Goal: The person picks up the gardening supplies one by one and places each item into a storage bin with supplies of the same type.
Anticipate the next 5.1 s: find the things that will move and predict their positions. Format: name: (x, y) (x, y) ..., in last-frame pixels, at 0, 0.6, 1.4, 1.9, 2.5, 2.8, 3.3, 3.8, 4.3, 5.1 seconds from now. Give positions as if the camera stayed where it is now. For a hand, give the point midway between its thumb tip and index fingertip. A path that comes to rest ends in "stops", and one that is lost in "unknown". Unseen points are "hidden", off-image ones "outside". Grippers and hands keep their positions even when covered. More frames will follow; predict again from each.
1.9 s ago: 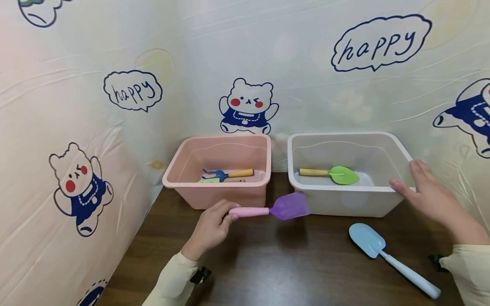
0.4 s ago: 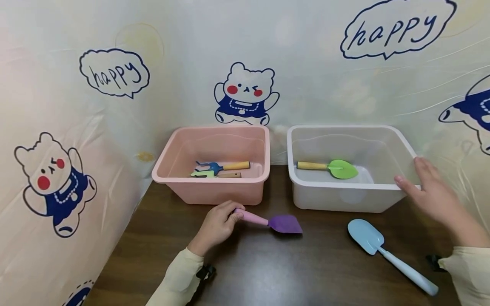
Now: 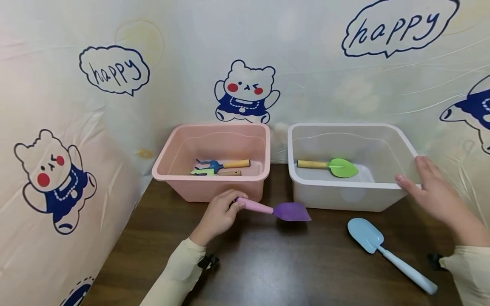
purple shovel with pink handle: (276, 211) (282, 208) (287, 200) (283, 181) (287, 176) (297, 173) (313, 159) (325, 144) (344, 137) (354, 144)
left hand: (239, 202) (242, 195) (243, 179) (241, 174) (249, 177) (256, 170) (271, 156) (285, 142) (302, 134) (318, 138)

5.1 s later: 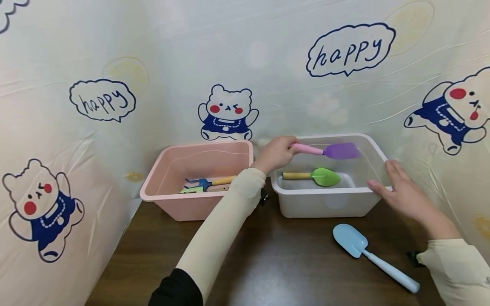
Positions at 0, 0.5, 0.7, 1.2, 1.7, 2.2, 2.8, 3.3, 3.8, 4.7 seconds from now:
purple shovel with pink handle: (326, 152) (329, 155) (314, 187) stops
light blue shovel: (367, 253) (367, 253) (367, 253) (367, 253) (367, 253) (365, 269) (342, 266) (341, 263) (337, 261) (332, 259)
left hand: (295, 149) (298, 150) (301, 150) (328, 164) (380, 268) (373, 288) (328, 272) (304, 265) (299, 259) (297, 249)

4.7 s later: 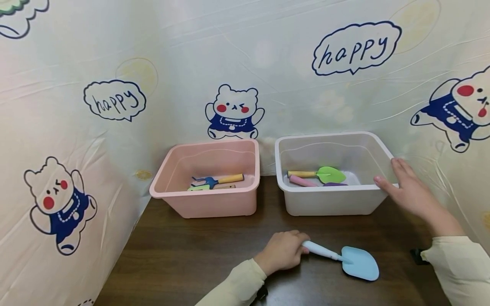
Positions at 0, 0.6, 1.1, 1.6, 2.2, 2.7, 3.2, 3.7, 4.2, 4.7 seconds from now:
light blue shovel: (338, 257) (335, 252) (333, 251) (333, 243) (330, 241) (327, 245) (334, 239) (339, 209) (338, 182) (337, 168)
left hand: (303, 246) (300, 244) (298, 242) (294, 236) (296, 235) (296, 234) (299, 227) (298, 202) (297, 175) (301, 163)

